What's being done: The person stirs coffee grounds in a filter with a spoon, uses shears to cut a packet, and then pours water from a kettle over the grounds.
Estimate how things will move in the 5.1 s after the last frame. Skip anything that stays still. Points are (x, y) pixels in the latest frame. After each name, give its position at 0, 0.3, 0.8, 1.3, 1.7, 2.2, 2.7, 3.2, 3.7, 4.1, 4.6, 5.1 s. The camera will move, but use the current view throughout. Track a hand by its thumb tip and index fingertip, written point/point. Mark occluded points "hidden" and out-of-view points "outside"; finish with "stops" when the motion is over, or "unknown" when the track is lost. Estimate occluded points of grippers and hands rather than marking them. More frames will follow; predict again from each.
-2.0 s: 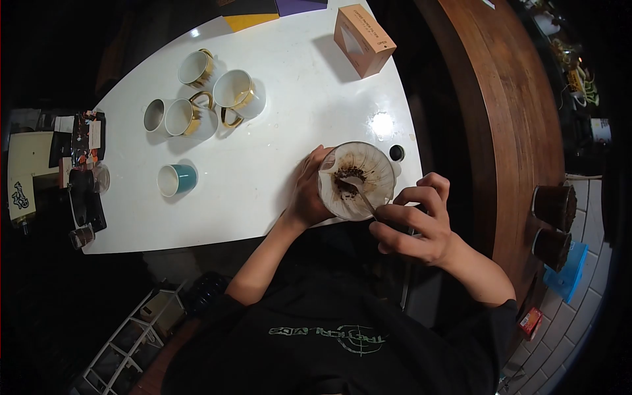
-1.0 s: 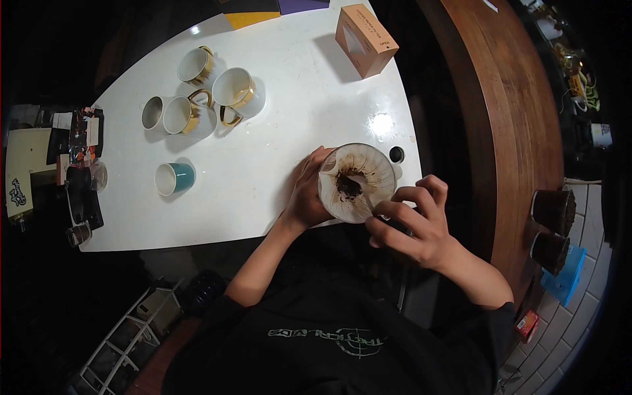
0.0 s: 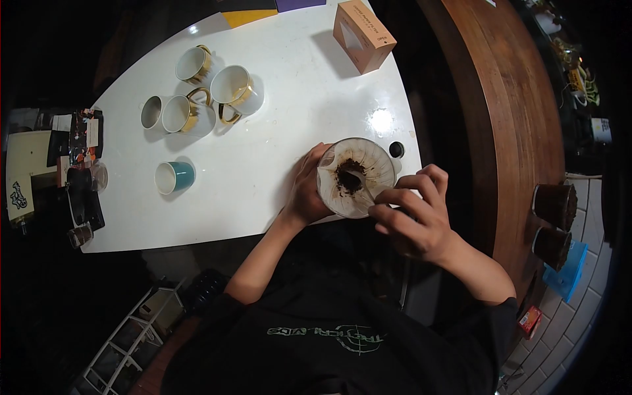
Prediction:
glass coffee server with dripper and paper filter: (355, 178) (354, 174) (347, 175) (349, 177) (350, 172) (345, 172) (340, 170) (360, 192) (476, 289) (518, 339) (521, 340) (520, 326)
metal spoon: (369, 196) (379, 196) (396, 175) (394, 178) (387, 175) (384, 178) (377, 176) (396, 201) (498, 305) (523, 352) (525, 351) (522, 340)
left hand: (357, 204)/(343, 156) (356, 200)/(343, 157) (352, 199)/(354, 162) (347, 204)/(341, 155) (344, 203)/(344, 159) (348, 205)/(354, 170) (350, 205)/(354, 176) (365, 228)/(366, 186) (445, 322)/(469, 284) (488, 365)/(510, 340) (499, 352)/(522, 335) (500, 339)/(529, 319)
right hand: (374, 225)/(378, 211) (385, 208)/(386, 187) (402, 179)/(404, 150) (456, 205)/(440, 172) (366, 210)/(356, 209) (362, 211)/(356, 207) (356, 206)/(347, 202) (380, 229)/(369, 230) (465, 329)/(443, 319) (491, 369)/(476, 369) (499, 364)/(489, 361) (502, 347)/(494, 342)

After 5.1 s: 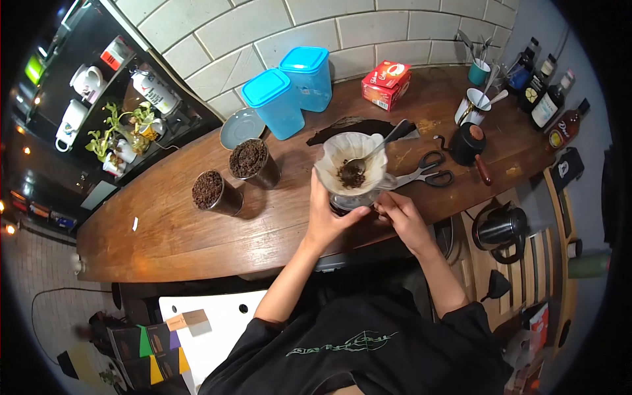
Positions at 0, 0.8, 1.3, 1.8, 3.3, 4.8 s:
metal spoon: (378, 147) (377, 146) (371, 146) (367, 141) stops
black gooseneck kettle with wooden handle: (467, 143) (467, 143) (467, 143) (467, 143) (454, 75) (413, 51)
left hand: (369, 208)/(338, 165) (370, 209)/(321, 163) (368, 216)/(324, 171) (371, 216)/(321, 171) (363, 210)/(325, 172) (336, 219)/(293, 186)
right hand: (382, 196)/(377, 212) (417, 179)/(416, 181) (505, 167)/(499, 172) (491, 161)/(476, 170) (492, 109)/(483, 131) (461, 76)/(460, 108)

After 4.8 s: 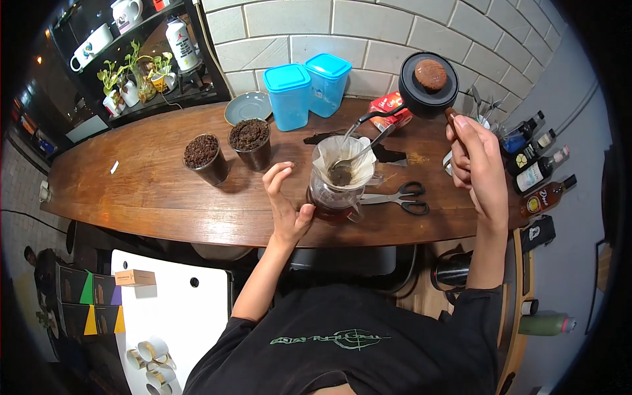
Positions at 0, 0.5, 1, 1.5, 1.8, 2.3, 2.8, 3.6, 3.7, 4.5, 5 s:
black gooseneck kettle with wooden handle: (428, 87) (441, 99) (440, 104) (436, 112) (451, 117) (482, 142) (446, 165) (463, 202) stops
right hand: (461, 115)/(453, 140) (473, 127)/(465, 152) (476, 128)/(467, 151) (475, 131)/(464, 154) (492, 141)/(478, 160) (509, 166)/(496, 179) (471, 181)/(460, 195) (479, 217)/(468, 226) (479, 216)/(468, 224) (409, 153)/(396, 150) (417, 204)/(411, 187)

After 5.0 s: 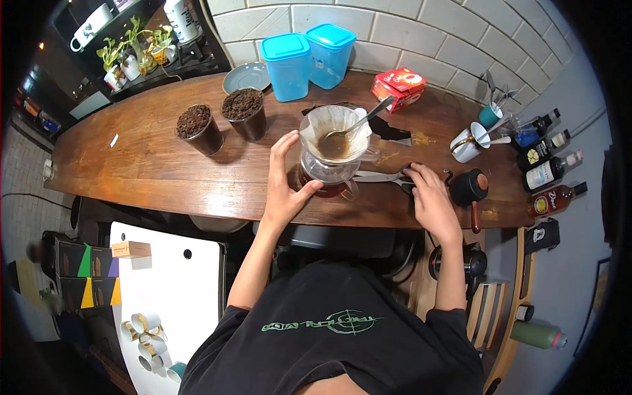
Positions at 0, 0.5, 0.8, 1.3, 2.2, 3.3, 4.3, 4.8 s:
black-handled scissors: (394, 178) (398, 184) (402, 192) (456, 254) (498, 192) (492, 188) stops
left hand: (328, 184)/(293, 135) (315, 177)/(285, 136) (299, 170)/(280, 136) (282, 160)/(278, 138) (272, 157)/(277, 140) (308, 178)/(289, 132) (330, 184)/(299, 135) (332, 185)/(303, 136)
right hand: (417, 187)/(412, 168) (418, 201)/(420, 185) (417, 213)/(426, 199) (454, 283)/(466, 268) (498, 201)/(503, 205) (417, 153)/(409, 137) (364, 123)/(364, 116) (359, 122)/(360, 116)

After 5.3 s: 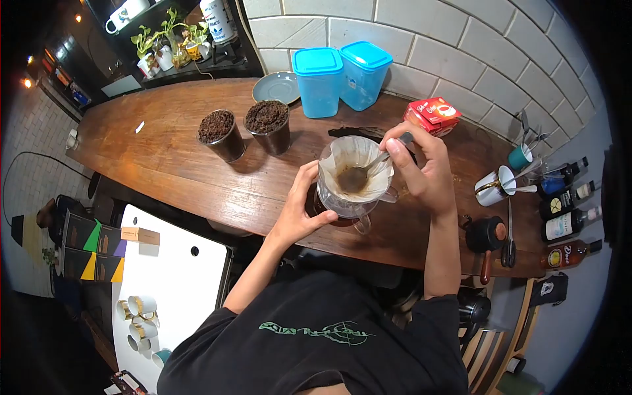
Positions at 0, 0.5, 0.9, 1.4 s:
right hand: (388, 146)/(387, 147) (397, 140)/(394, 144) (401, 137)/(397, 141) (402, 155)/(397, 154)

